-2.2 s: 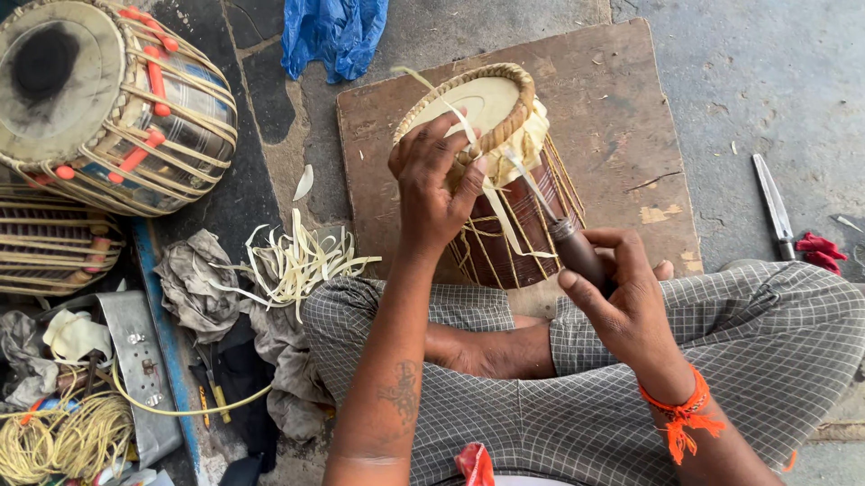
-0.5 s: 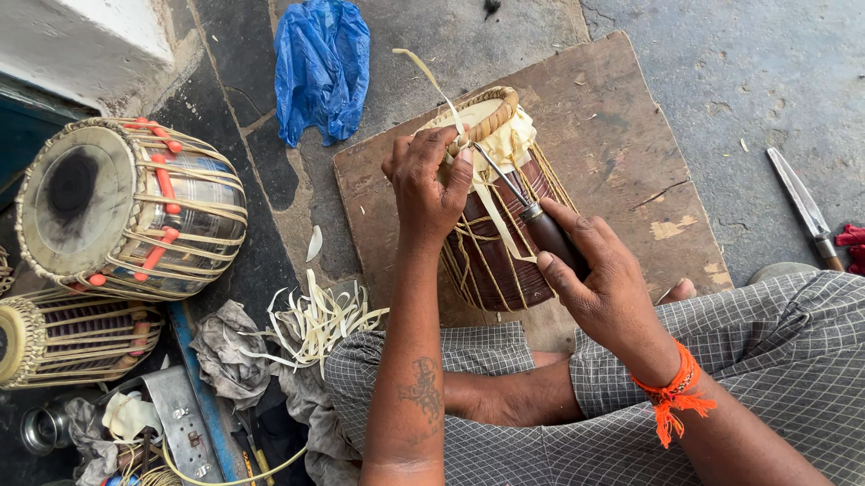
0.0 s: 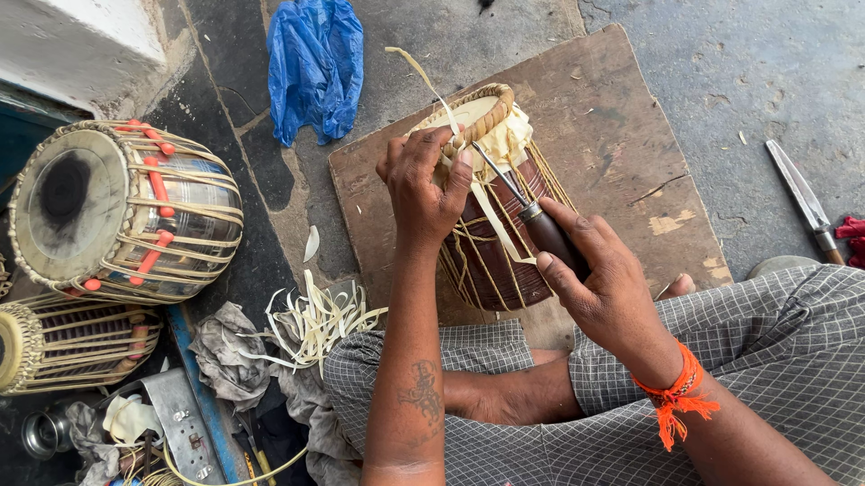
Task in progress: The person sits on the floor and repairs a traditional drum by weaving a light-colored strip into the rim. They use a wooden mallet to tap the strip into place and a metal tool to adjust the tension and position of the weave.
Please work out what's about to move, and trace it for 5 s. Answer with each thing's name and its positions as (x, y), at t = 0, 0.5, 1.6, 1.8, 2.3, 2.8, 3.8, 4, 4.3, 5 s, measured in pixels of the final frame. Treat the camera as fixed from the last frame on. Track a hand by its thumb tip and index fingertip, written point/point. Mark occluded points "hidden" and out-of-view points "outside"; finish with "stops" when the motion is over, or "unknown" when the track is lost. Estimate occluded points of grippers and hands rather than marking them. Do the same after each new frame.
small brown wooden drum with cream head: (495, 200) (495, 201) (492, 197) (491, 197) (493, 199) (493, 210) (487, 222) (492, 222) (493, 229) (518, 283)
metal awl with dark wooden handle: (532, 215) (531, 225) (533, 217) (533, 215) (535, 210) (553, 256) (566, 300) (551, 309) (549, 316) (586, 365)
light-colored rawhide strip: (470, 169) (470, 174) (471, 162) (470, 162) (471, 168) (496, 217) (501, 284) (506, 295) (518, 310) (556, 339)
left hand: (469, 154)/(454, 133) (498, 172)/(454, 139) (507, 171)/(456, 142) (509, 169)/(456, 143) (506, 169)/(458, 147) (532, 212)/(486, 173) (547, 252)/(503, 213) (557, 256)/(509, 214) (563, 269)/(510, 225) (566, 344)/(548, 312)
right hand: (540, 258)/(546, 201) (539, 272)/(546, 208) (538, 260)/(547, 202) (539, 251)/(544, 200) (551, 242)/(547, 196) (586, 276)/(558, 244) (601, 313)/(574, 276) (586, 316)/(557, 280) (563, 319)/(548, 282) (572, 363)/(585, 328)

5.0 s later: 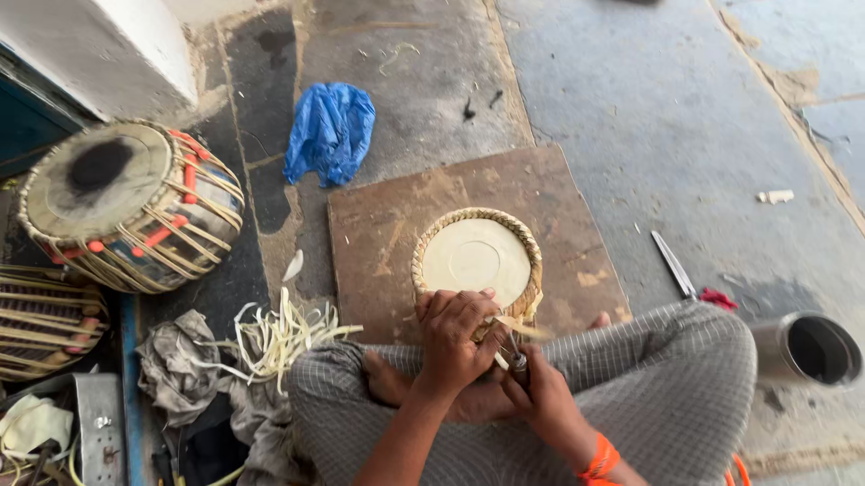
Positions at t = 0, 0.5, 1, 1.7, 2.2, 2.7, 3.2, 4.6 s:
small brown wooden drum with cream head: (478, 281) (477, 296) (482, 299) (485, 296) (480, 292) (484, 290) (476, 272) (479, 254)
metal awl with dark wooden handle: (519, 363) (522, 388) (522, 388) (522, 388) (522, 388) (522, 388) (521, 367) hidden
light-colored rawhide strip: (503, 324) (506, 353) (500, 326) (499, 348) (486, 334) (497, 336) (490, 339) (492, 266)
left hand: (510, 325)/(497, 306) (503, 346)/(503, 337) (498, 337)/(481, 323) (506, 340)/(497, 337) (495, 340)/(482, 340) (511, 343)/(495, 343) (495, 316)/(492, 306) (499, 199)/(495, 207)
right hand: (506, 374)/(516, 345) (524, 366)/(515, 367) (521, 340)/(503, 320) (506, 347)/(496, 308) (531, 333)/(530, 298) (515, 343)/(515, 329) (504, 367)/(499, 357) (531, 366)/(526, 367)

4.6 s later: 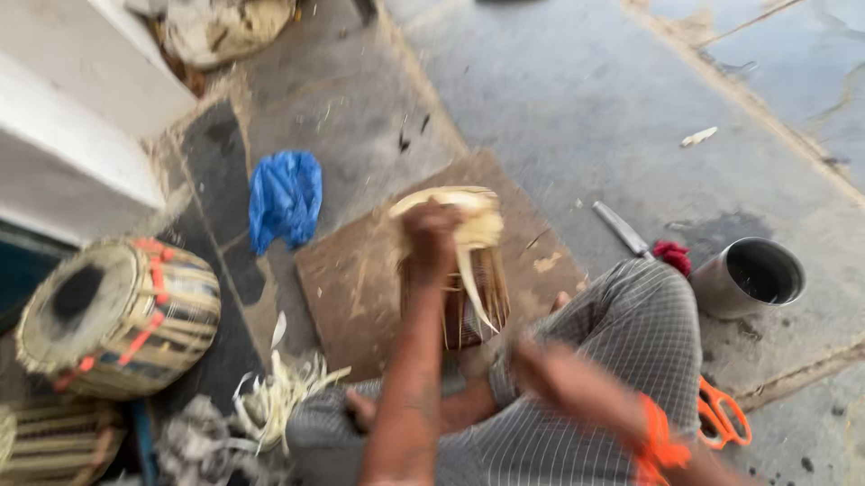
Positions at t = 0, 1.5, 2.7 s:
light-colored rawhide strip: (468, 274) (478, 316) (480, 308)
left hand: (457, 212)/(457, 220) (463, 299)/(457, 287) (473, 300)/(465, 290)
right hand: (525, 360)/(521, 362) (511, 311)/(532, 311) (484, 306)/(497, 310)

